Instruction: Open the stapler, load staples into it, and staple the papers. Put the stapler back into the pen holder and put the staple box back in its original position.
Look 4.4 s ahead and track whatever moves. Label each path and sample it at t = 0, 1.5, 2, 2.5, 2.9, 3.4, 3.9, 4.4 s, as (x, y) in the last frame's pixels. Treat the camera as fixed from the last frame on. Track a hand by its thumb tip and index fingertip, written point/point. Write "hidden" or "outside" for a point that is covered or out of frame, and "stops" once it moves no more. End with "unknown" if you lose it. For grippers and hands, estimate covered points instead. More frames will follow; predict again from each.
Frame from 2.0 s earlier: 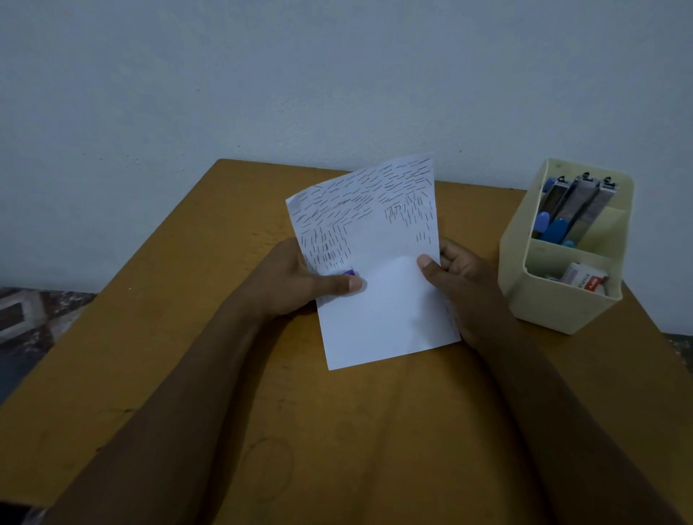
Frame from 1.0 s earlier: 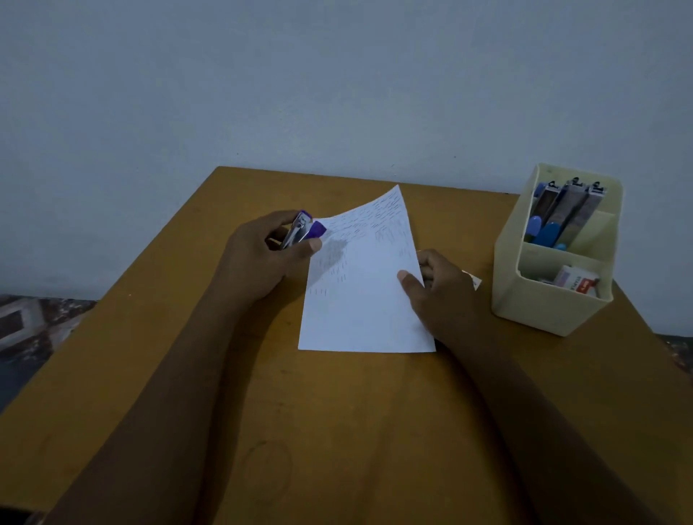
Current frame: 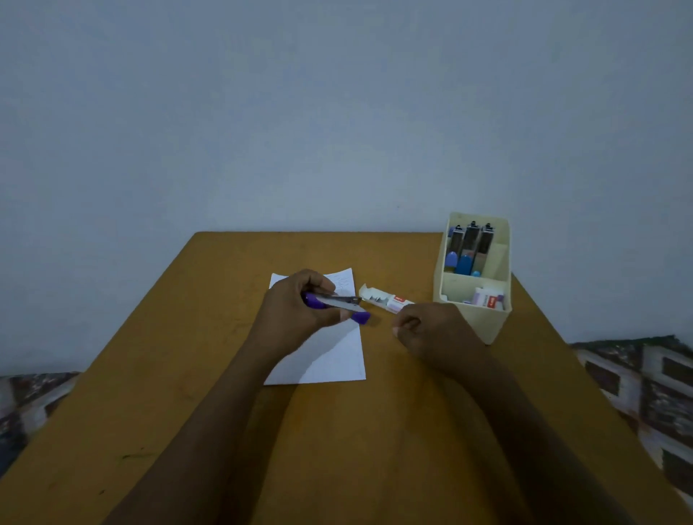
white paper sheets with pen marks: (323, 333) (323, 333) (323, 333) (339, 321) (314, 333) (320, 342) stops
purple and silver stapler: (337, 305) (500, 243) (501, 249) stops
small white and red staple box: (388, 301) (388, 301) (388, 301) (388, 301) (376, 291) (351, 305) (345, 310) (345, 310)
left hand: (348, 314)/(334, 290) (498, 236)/(505, 219) (448, 233)/(463, 207) (330, 313)/(339, 288) (340, 327)/(323, 303) (329, 314)/(330, 288) (324, 317)/(325, 300) (324, 316)/(325, 303)
right hand: (393, 325)/(389, 322) (513, 261)/(514, 257) (494, 256)/(488, 253) (375, 301)/(375, 276) (381, 308)/(382, 281) (358, 314)/(349, 288) (354, 320)/(346, 297) (351, 319)/(345, 300)

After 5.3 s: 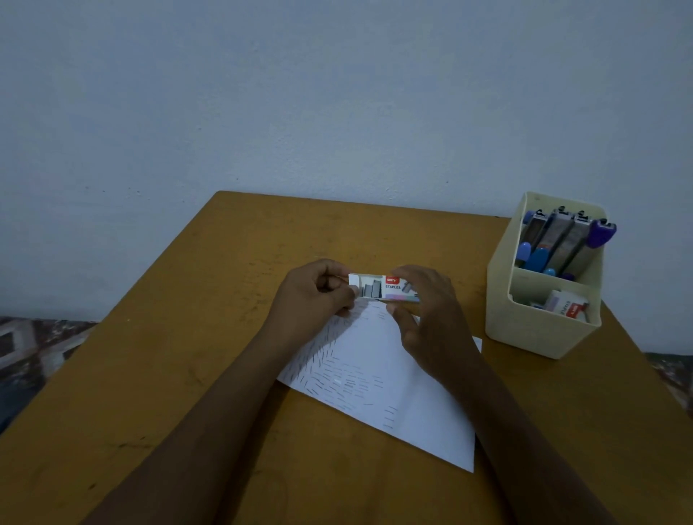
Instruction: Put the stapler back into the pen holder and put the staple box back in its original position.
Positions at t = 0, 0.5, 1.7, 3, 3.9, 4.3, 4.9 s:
white paper sheets with pen marks: (386, 373) (386, 373) (386, 373) (386, 373) (401, 368) (392, 342) (389, 322)
purple and silver stapler: (589, 247) (589, 247) (589, 247) (589, 247) (575, 244) (543, 240) (505, 246)
small white and red staple box: (388, 288) (385, 293) (379, 298) (526, 298) (500, 288) (482, 287) (450, 306)
cream plastic pen holder: (547, 276) (547, 276) (547, 276) (547, 276) (531, 273) (499, 268) (469, 280)
left hand: (352, 289)/(354, 279) (365, 300)/(368, 284) (371, 300)/(371, 289) (544, 294)/(538, 251) (409, 352)/(407, 309) (399, 321)/(398, 292) (396, 308)/(398, 285)
right hand: (385, 307)/(393, 273) (380, 308)/(388, 279) (378, 307)/(379, 280) (575, 292)/(579, 278) (557, 284)/(565, 277) (534, 287)/(547, 270) (495, 293)/(524, 262)

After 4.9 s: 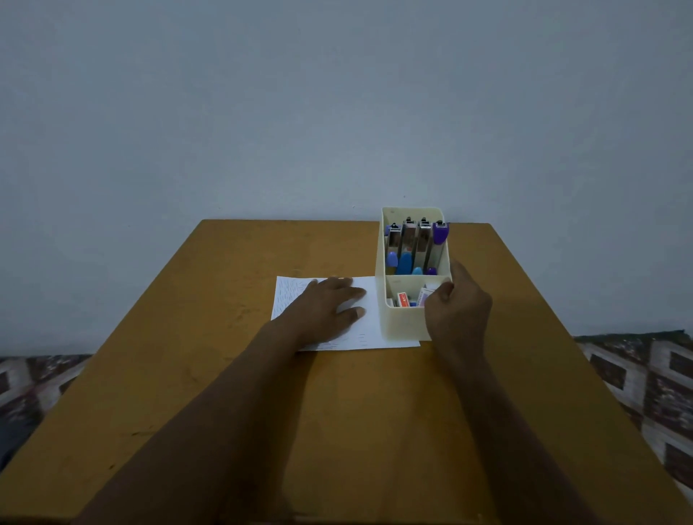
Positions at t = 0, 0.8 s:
white paper sheets with pen marks: (346, 314) (329, 315)
left hand: (359, 306)/(362, 287) (306, 319)/(307, 303)
right hand: (433, 285)/(454, 257) (350, 314)/(350, 301)

